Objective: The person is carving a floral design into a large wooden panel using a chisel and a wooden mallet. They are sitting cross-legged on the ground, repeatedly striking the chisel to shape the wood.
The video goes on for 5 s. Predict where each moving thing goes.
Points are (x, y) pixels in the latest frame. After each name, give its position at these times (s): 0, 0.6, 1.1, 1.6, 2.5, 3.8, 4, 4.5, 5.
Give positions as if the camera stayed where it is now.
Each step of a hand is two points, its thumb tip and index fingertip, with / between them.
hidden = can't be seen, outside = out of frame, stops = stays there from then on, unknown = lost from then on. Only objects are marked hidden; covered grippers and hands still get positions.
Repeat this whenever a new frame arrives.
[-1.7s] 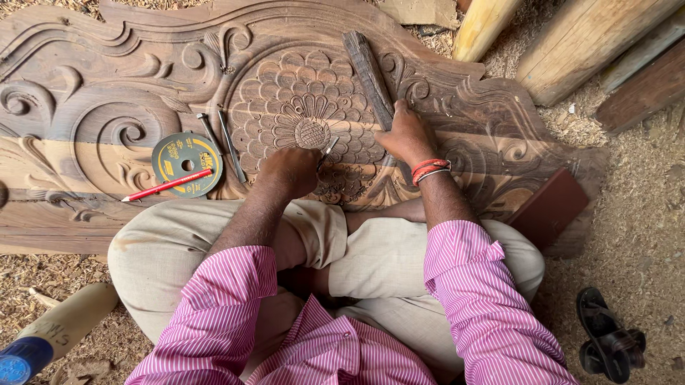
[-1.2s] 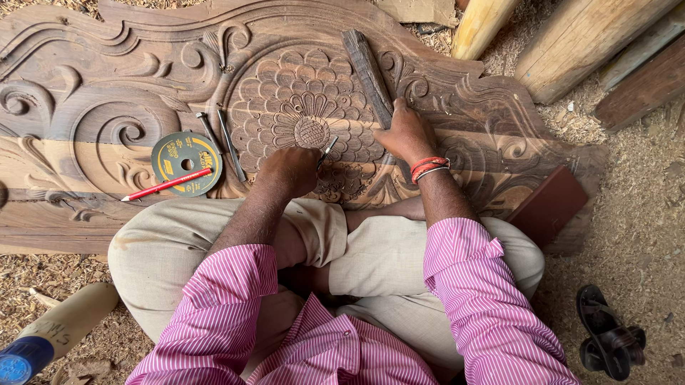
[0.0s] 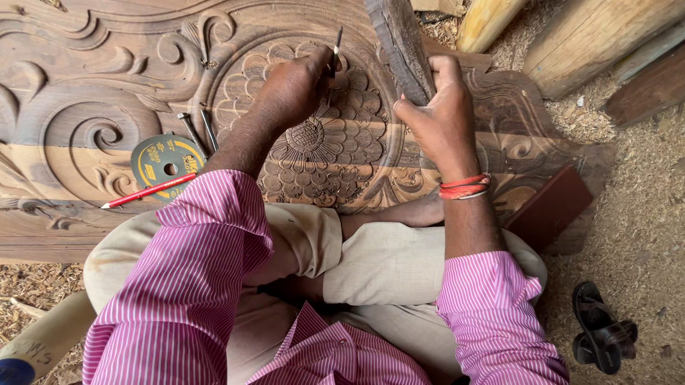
small metal chisel: (334, 60) (324, 59) (324, 62) (331, 69) (342, 73) (343, 79) (339, 81) (345, 78) (343, 78)
dark wooden mallet stick: (409, 66) (392, 66) (378, 54) (386, 60) (416, 76) (426, 42) (392, 64) (431, 42) (393, 65)
left hand: (329, 76)/(328, 66) (324, 72)/(317, 65) (325, 71)/(318, 63) (329, 69)/(326, 64) (334, 77)/(339, 66) (338, 83)/(338, 80) stops
right hand: (399, 99)/(421, 64) (390, 100)/(412, 44) (391, 100)/(402, 26) (399, 107)/(404, 36) (422, 113)/(451, 53) (409, 93)/(459, 15) (394, 119)/(424, 47) (411, 96)/(463, 26) (401, 114)/(433, 36)

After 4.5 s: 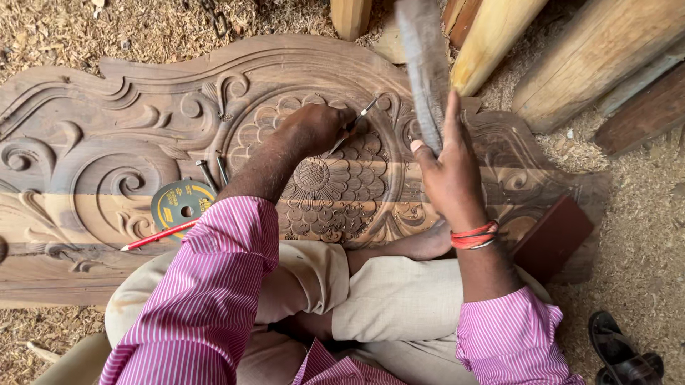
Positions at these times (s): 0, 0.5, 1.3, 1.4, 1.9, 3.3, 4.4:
small metal chisel: (352, 125) (351, 126) (350, 124) (350, 122) (347, 128) (348, 128) (338, 110)
dark wooden mallet stick: (429, 96) (396, 116) (399, 112) (419, 94) (392, 110) (403, 106) (418, 108)
left hand: (347, 131)/(345, 127) (349, 130)/(348, 125) (341, 127)/(348, 123) (343, 129)/(344, 125) (345, 129)/(345, 127) (343, 131)/(335, 133) (336, 124)/(333, 113)
right hand: (413, 142)/(456, 84) (405, 157)/(430, 92) (404, 162)/(428, 104) (411, 141)/(449, 83) (404, 150)/(414, 81) (409, 156)/(438, 95) (412, 153)/(443, 102)

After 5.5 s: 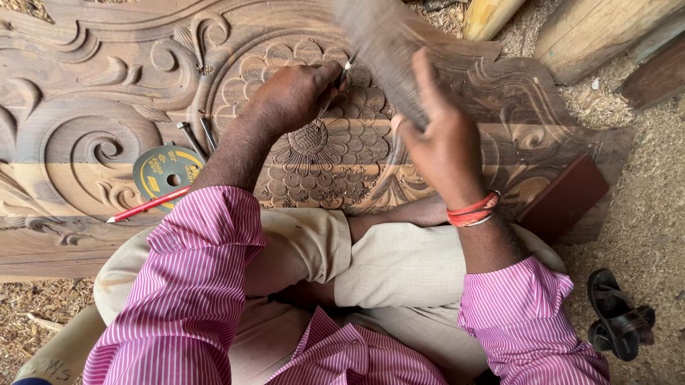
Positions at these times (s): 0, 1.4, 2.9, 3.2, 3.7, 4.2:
small metal chisel: (338, 83) (342, 78) (337, 88) (338, 89) (339, 93) (261, 111)
dark wooden mallet stick: (394, 66) (400, 63) (387, 72) (386, 75) (387, 78) (426, 84)
left hand: (337, 92)/(334, 77) (337, 84)/(335, 82) (336, 89)/(332, 89) (338, 91)/(331, 89) (335, 97)/(333, 96) (268, 123)/(259, 113)
right hand: (410, 116)/(435, 48) (411, 108)/(445, 33) (406, 132)/(425, 62) (406, 136)/(426, 63) (409, 138)/(425, 64) (413, 114)/(443, 65)

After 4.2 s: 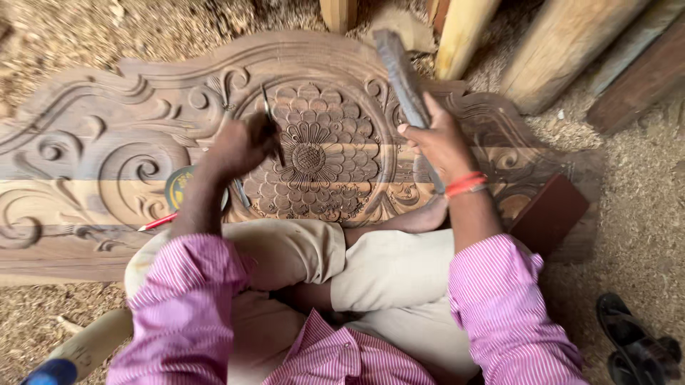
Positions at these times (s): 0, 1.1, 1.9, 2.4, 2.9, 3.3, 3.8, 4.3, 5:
small metal chisel: (272, 126) (288, 156) (292, 111) (291, 146) (296, 127) (299, 126) (298, 126) hidden hidden
dark wooden mallet stick: (410, 105) (417, 152) (441, 142) (443, 140) (426, 131) (412, 130) (300, 86) (293, 83) (303, 75)
left hand: (276, 136)/(269, 129) (299, 153)/(299, 150) (306, 106)/(295, 103) (302, 137)/(297, 136) (308, 119)/(305, 114) (311, 117)/(312, 110) (314, 120)/(312, 117) (312, 116)/(312, 123) (313, 112)/(301, 122)
right hand: (399, 129)/(424, 89) (399, 160)/(404, 155) (427, 160)/(430, 158) (428, 159)/(431, 157) (408, 158)/(417, 149) (395, 157)/(404, 146) (333, 122)/(336, 64) (293, 87)/(255, 79) (296, 85)/(269, 65)

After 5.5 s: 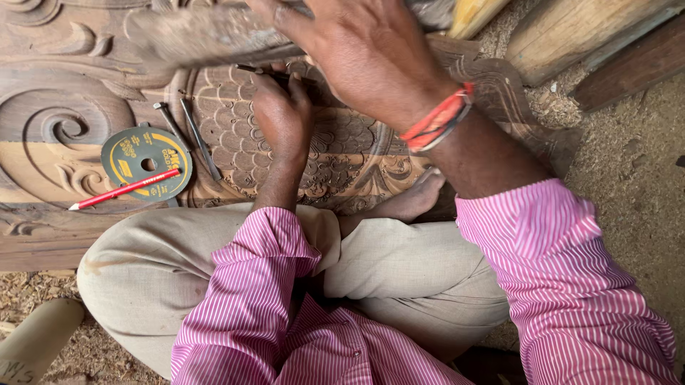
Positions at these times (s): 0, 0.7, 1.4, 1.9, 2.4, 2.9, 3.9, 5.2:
small metal chisel: (273, 74) (275, 65) (288, 66) (286, 47) (288, 37) (308, 41) (326, 45) (330, 60)
dark wooden mallet stick: (284, 29) hidden hidden (336, 9) (355, 14) (377, 19) (421, 41) (429, 51)
left hand: (294, 78)/(281, 76) (294, 71)/(283, 66) (300, 69)/(283, 61) (297, 63)/(287, 50) (304, 56)/(297, 51) (313, 54)/(306, 49) (324, 59)/(323, 51) (323, 78)/(316, 81)

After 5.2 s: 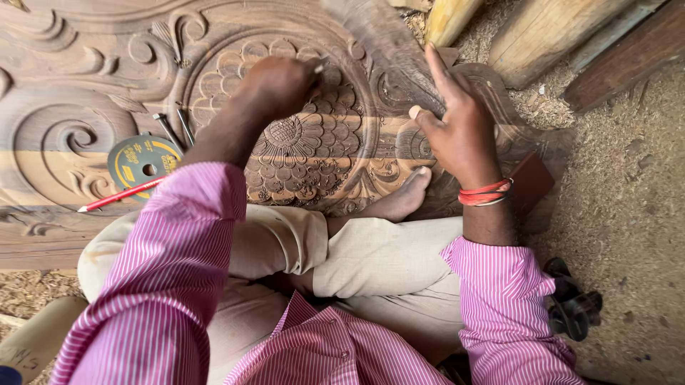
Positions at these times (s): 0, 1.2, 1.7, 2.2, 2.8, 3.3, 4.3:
small metal chisel: (318, 71) (273, 127) hidden hidden hidden (274, 94) (282, 70)
dark wooden mallet stick: (398, 56) (316, 108) (293, 91) (270, 79) (285, 73) (290, 61) (311, 38)
left hand: (311, 87)/(306, 89) (293, 117)/(291, 115) (291, 107)/(295, 113) (285, 104)/(281, 115) (287, 101)/(278, 104) (286, 95)/(277, 94) (294, 84)/(284, 78)
right hand: (421, 116)/(435, 47) (351, 130)/(339, 81) (301, 88)/(257, 82) (301, 81)/(256, 64) (304, 74)/(256, 55) (309, 67)/(270, 39) (343, 60)/(320, 18)

